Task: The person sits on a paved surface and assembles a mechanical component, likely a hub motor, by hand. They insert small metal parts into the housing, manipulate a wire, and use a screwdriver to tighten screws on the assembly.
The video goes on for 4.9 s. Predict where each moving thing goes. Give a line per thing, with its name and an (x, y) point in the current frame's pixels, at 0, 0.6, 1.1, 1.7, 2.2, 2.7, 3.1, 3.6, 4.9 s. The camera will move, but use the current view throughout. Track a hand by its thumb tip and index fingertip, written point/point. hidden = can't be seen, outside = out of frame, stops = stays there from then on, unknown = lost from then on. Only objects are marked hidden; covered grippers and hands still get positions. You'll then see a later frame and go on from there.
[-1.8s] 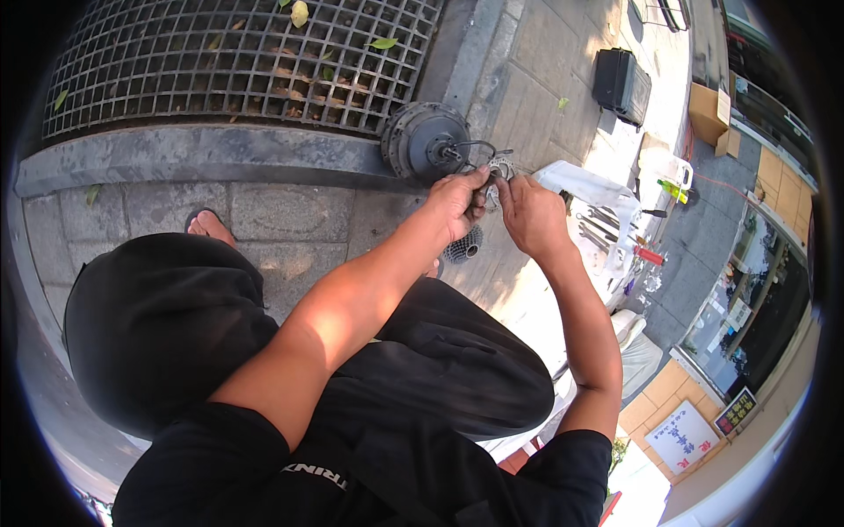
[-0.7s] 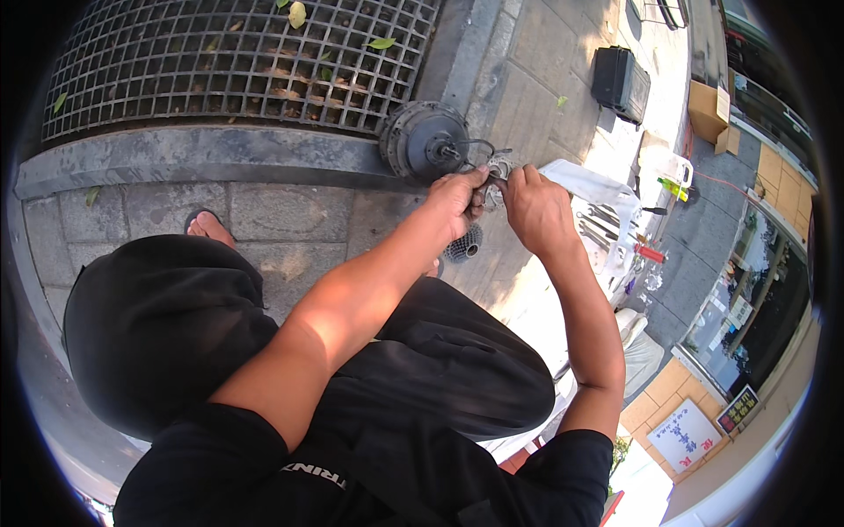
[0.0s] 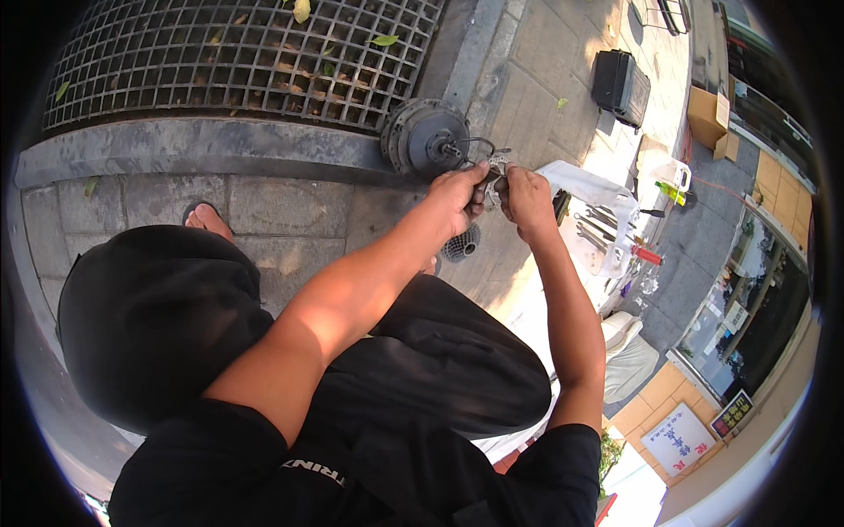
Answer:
right hand: (504, 171)/(510, 187) (502, 180)/(514, 189) (495, 176)/(507, 181) (499, 193)/(516, 195) (499, 182)/(514, 184) (508, 169)/(510, 187) (499, 177)/(509, 192) stops

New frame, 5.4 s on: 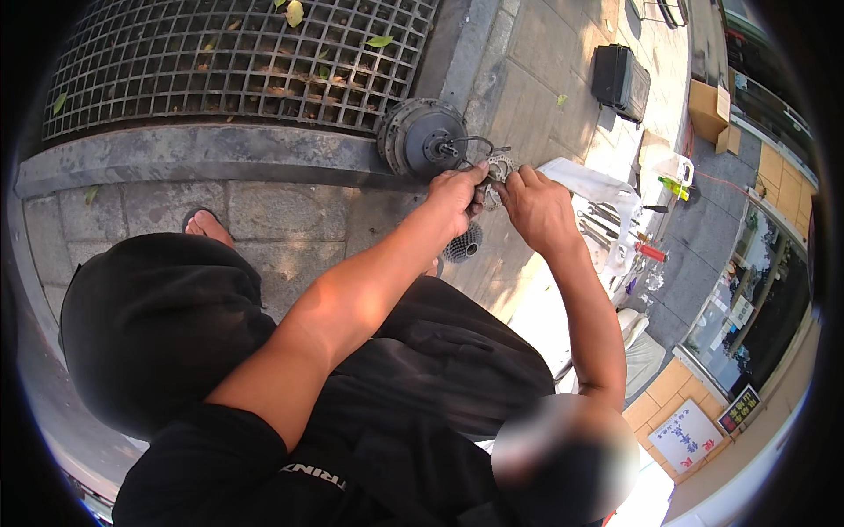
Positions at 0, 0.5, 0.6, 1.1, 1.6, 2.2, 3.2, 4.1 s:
small dark metal component: (488, 179) (486, 181) (487, 179) (514, 161) (500, 147) stops
left hand: (486, 162)/(484, 175) (484, 164)/(489, 175) (483, 163)/(488, 174) (508, 140)/(510, 147) (487, 127)/(496, 133) (485, 128)/(491, 133) (488, 125)/(500, 131) (485, 125)/(502, 135)
right hand: (500, 188)/(516, 190) (501, 173)/(491, 195) (498, 170)/(489, 190) (531, 159)/(529, 167) (512, 138)/(514, 140) (511, 147)/(515, 149) (513, 119)/(510, 143) (500, 134)/(506, 146)

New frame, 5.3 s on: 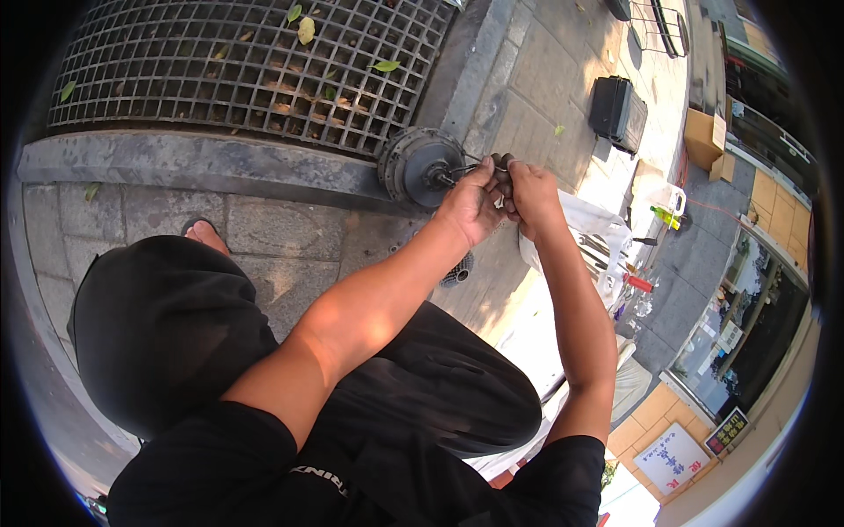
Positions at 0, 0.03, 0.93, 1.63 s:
right hand: (504, 158)/(505, 180) (507, 158)/(505, 183) (494, 158)/(507, 172) (493, 175)/(508, 189)

